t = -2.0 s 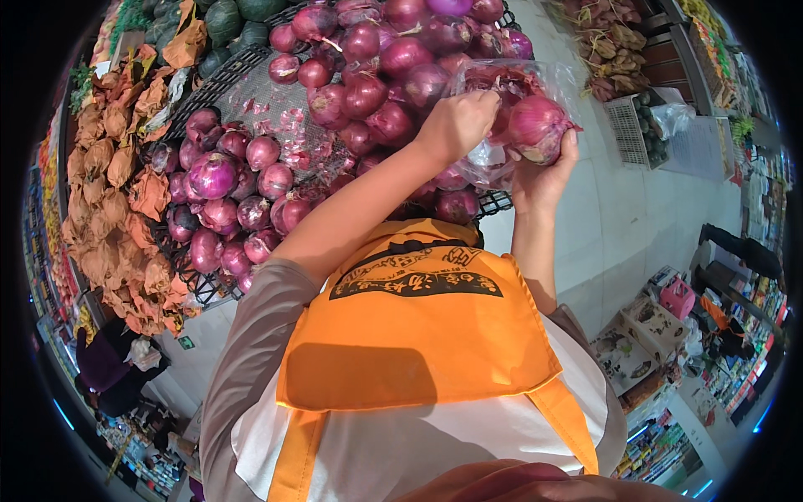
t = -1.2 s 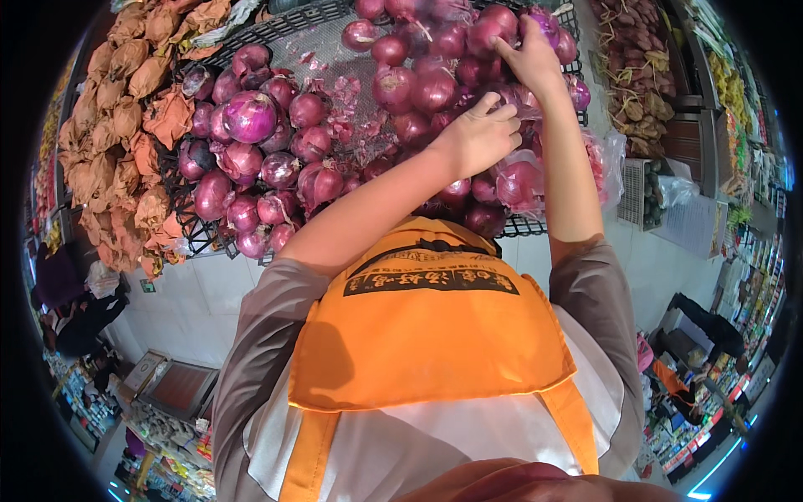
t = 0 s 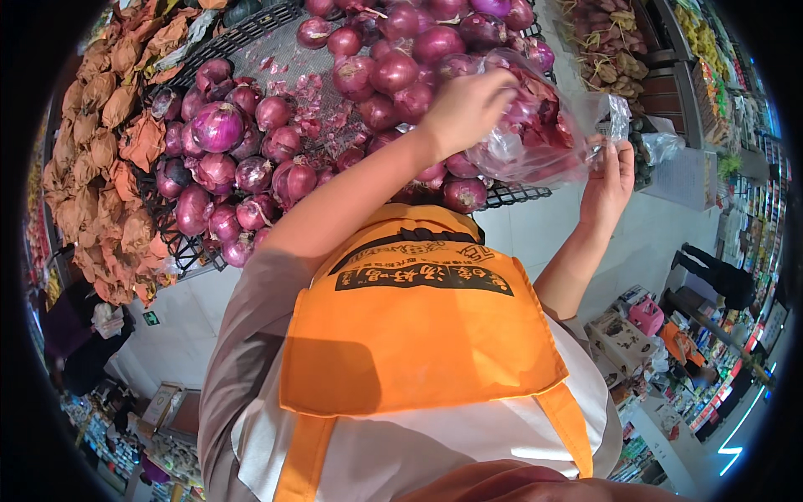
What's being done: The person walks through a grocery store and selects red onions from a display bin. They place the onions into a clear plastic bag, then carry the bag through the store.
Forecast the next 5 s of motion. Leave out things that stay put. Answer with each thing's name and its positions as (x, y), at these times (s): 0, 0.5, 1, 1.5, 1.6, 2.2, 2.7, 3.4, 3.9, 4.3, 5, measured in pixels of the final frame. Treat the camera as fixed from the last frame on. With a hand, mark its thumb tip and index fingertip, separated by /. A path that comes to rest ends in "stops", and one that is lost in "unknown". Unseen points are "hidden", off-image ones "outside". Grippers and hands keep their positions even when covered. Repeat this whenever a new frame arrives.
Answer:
clear plastic bag of onion skins: (537, 128) (537, 135) (517, 125) stops
red onion: (294, 181) (294, 181) (294, 181) (294, 181) (296, 187) (301, 138) (339, 128) (343, 113) (344, 114) (339, 114) (351, 112)
left hand: (506, 99)/(504, 84) (456, 102)/(475, 93) (376, 93)/(371, 57) (339, 186)/(331, 151) (324, 191)/(319, 158) (288, 133)/(297, 124) (313, 127)/(310, 119) (297, 116)/(293, 114) (314, 104)/(312, 111) (339, 115)/(327, 107) (335, 117)/(331, 104)
right hand: (611, 143)/(606, 139) (639, 177)/(640, 159) (605, 158)/(651, 150) (368, 183)/(356, 157) (358, 189)/(343, 161) (330, 179)/(330, 113) (356, 120)/(360, 111) (375, 89)/(356, 105) (364, 102)/(368, 97) (370, 99)/(365, 97) (383, 92)/(374, 94)

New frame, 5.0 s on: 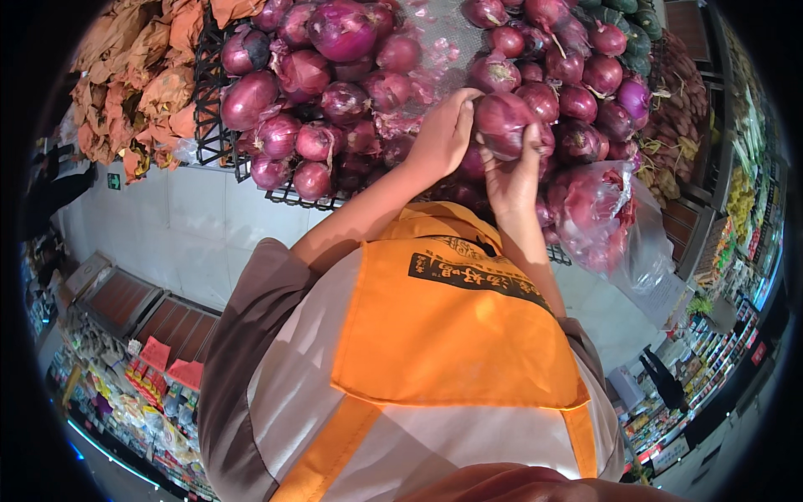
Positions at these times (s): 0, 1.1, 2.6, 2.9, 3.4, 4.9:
large purple onion: (343, 29) (343, 29) (499, 91) (602, 104) (577, 93) (572, 101)
left hand: (477, 111)/(472, 93) (407, 112)/(408, 88) (446, 85)/(442, 77) (405, 83)/(393, 63) (427, 57)/(405, 20) (392, 30)/(398, 14)
right hand: (536, 125)/(514, 112) (386, 9)/(384, 3) (526, 97)/(511, 72) (573, 103)/(627, 103) (558, 105)/(600, 83) (439, 13)/outside

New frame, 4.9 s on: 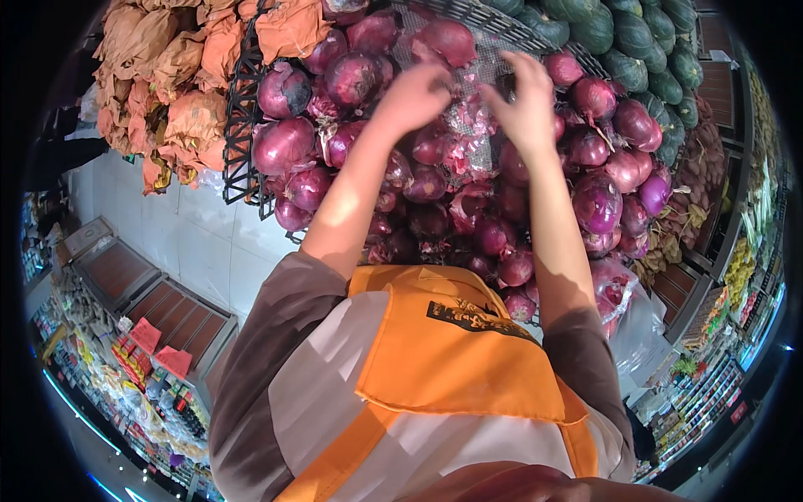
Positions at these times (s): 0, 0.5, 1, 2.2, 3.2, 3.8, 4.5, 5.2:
red onion with split skin: (444, 44) (456, 62) (513, 125) (518, 192) (522, 212) (523, 224) (513, 208) (546, 215)
left hand: (438, 91)/(446, 72) (446, 78)/(432, 48) (484, 124)/(480, 89) (494, 168)/(505, 134) (492, 152)/(505, 150) (486, 162)/(501, 157) (501, 204)/(507, 144) (462, 91)/(462, 63)
right hand: (489, 85)/(508, 53) (442, 82)/(474, 50) (484, 141)/(523, 105) (518, 199)/(535, 165) (505, 253)/(557, 202) (529, 274)/(553, 192) (563, 216)/(509, 188) (571, 242)/(553, 197)

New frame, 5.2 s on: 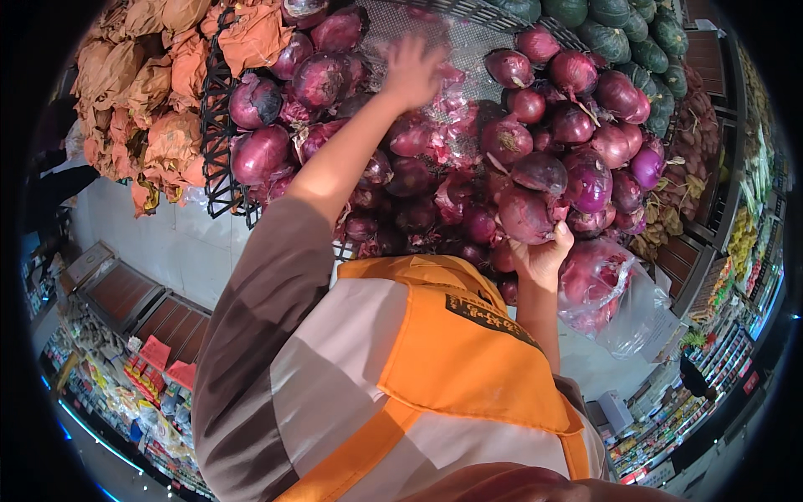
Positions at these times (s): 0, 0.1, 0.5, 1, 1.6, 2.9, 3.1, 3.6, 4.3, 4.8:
red onion with split skin: (532, 198) (535, 194) (561, 144) (538, 105) (458, 43) (454, 53) (451, 55) (455, 59) (446, 64) (444, 63)
red onion: hidden hidden hidden hidden (306, 4) (306, 4) (306, 4) (403, 14) (477, 43) (477, 43)
red onion: (340, 29) (340, 29) (340, 29) (340, 29) (340, 29) (340, 29) (340, 29) (340, 29) (361, 22) (424, 18)
left hand: (438, 79)/(436, 51) (440, 133)/(441, 122) (461, 141)/(467, 110) (465, 90)/(457, 56) (383, 73)/(380, 56) unknown
right hand: (559, 224)/(538, 178) (563, 214)/(550, 173) (540, 163)/(583, 119) (521, 124)/(557, 81) (461, 64)/(455, 29) (461, 80)/(463, 31) (457, 83)/(457, 32) (456, 84)/(492, 58) (483, 65)/(465, 58) (483, 65)/(457, 59)

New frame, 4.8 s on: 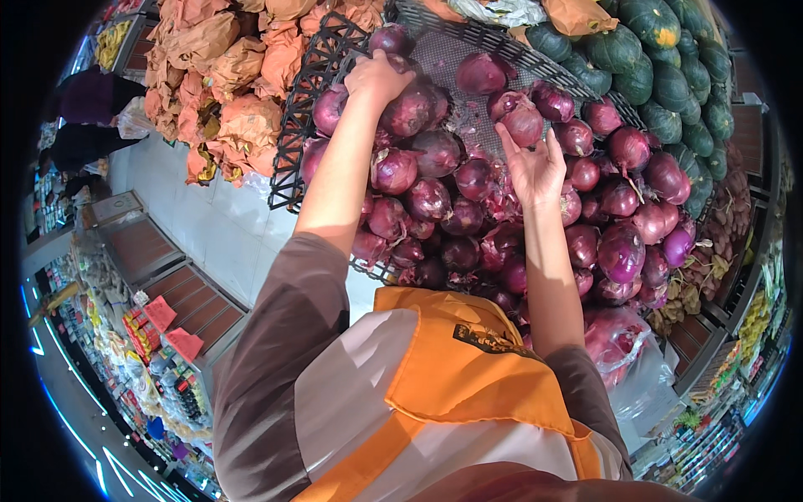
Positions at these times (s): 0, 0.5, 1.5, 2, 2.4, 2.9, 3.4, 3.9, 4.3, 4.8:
red onion: (482, 73) (482, 73) (482, 73) (482, 73) (482, 73) (499, 68) (524, 113) stops
red onion: (383, 73) (435, 49) (460, 64) (471, 72) (471, 72) (477, 69) stops
oval red onion: hidden hidden (406, 91) (406, 91) (406, 91) (406, 91) (406, 91) (406, 91) (406, 91) (431, 65)
large red onion: (408, 110) (408, 110) (482, 73) (463, 116) (463, 116) hidden hidden hidden hidden hidden
small red onion: (474, 178) (474, 178) (474, 178) (474, 178) (474, 178) (474, 178) (474, 178) (474, 178) (474, 178) (489, 186)
left hand: (411, 78)/(378, 57) (423, 50)/(400, 42) (472, 81)/(463, 68) (484, 142)/(496, 144) (474, 80)/(457, 64) (482, 74)/(472, 58) (486, 85)/(486, 79) (486, 118)/(485, 111) (470, 141)/(486, 118) (440, 85)/(460, 64)
right hand: (552, 129)/(528, 117) (550, 132)/(527, 119) (547, 141)/(524, 127) (547, 141)/(526, 129) (517, 152)/(544, 136) (495, 79)/(501, 58) (506, 159)/(507, 155) (504, 160)/(510, 139) (497, 169)/(504, 148) (488, 206)/(506, 171)

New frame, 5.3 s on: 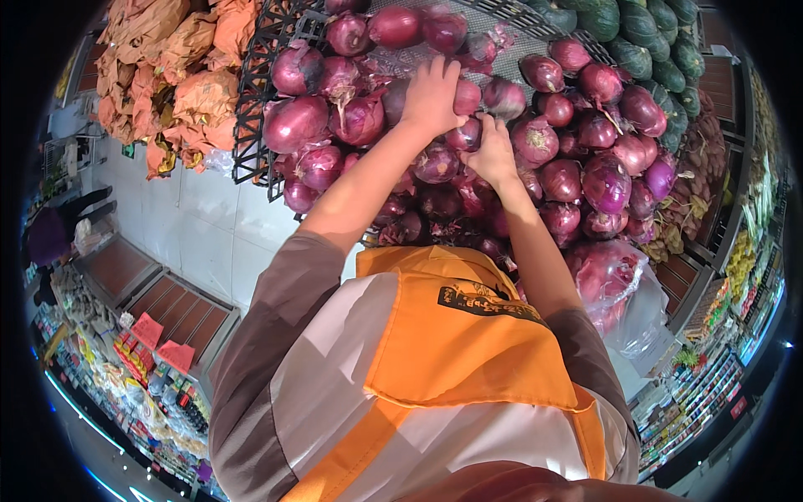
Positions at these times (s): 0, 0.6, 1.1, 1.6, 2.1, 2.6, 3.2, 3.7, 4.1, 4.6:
red onion with split skin: (502, 98) (496, 83) (573, 87) stops
red onion: (443, 28) (443, 28) (443, 28) (456, 51) (465, 70) (473, 77) (464, 48) (449, 45) stops
large red onion: (462, 97) (466, 50) (515, 60) (512, 80) (510, 96) (512, 99) (503, 71) stops
dark red onion: (398, 100) (398, 100) (398, 100) (398, 100) (398, 100) hidden hidden (412, 96) (421, 99) hidden
left hand: (465, 119)/(455, 60) (464, 42)/(452, 43) (518, 60)/(488, 53) (465, 64)/(432, 50) (434, 6)/(433, 1) (468, 99)/(471, 68) (464, 58)/(446, 10) (422, 106)/(403, 77) (426, 124)/(416, 72) (390, 24)/outside
right hand: (461, 150)/(478, 117) (482, 102)/(508, 68) (565, 114)/(588, 77) (499, 97)/(538, 54) (499, 112)/(522, 67) (504, 117)/(525, 74) (490, 84)/(521, 58) (498, 91)/(521, 66) (454, 149)/(464, 117) (464, 146)/(476, 110)

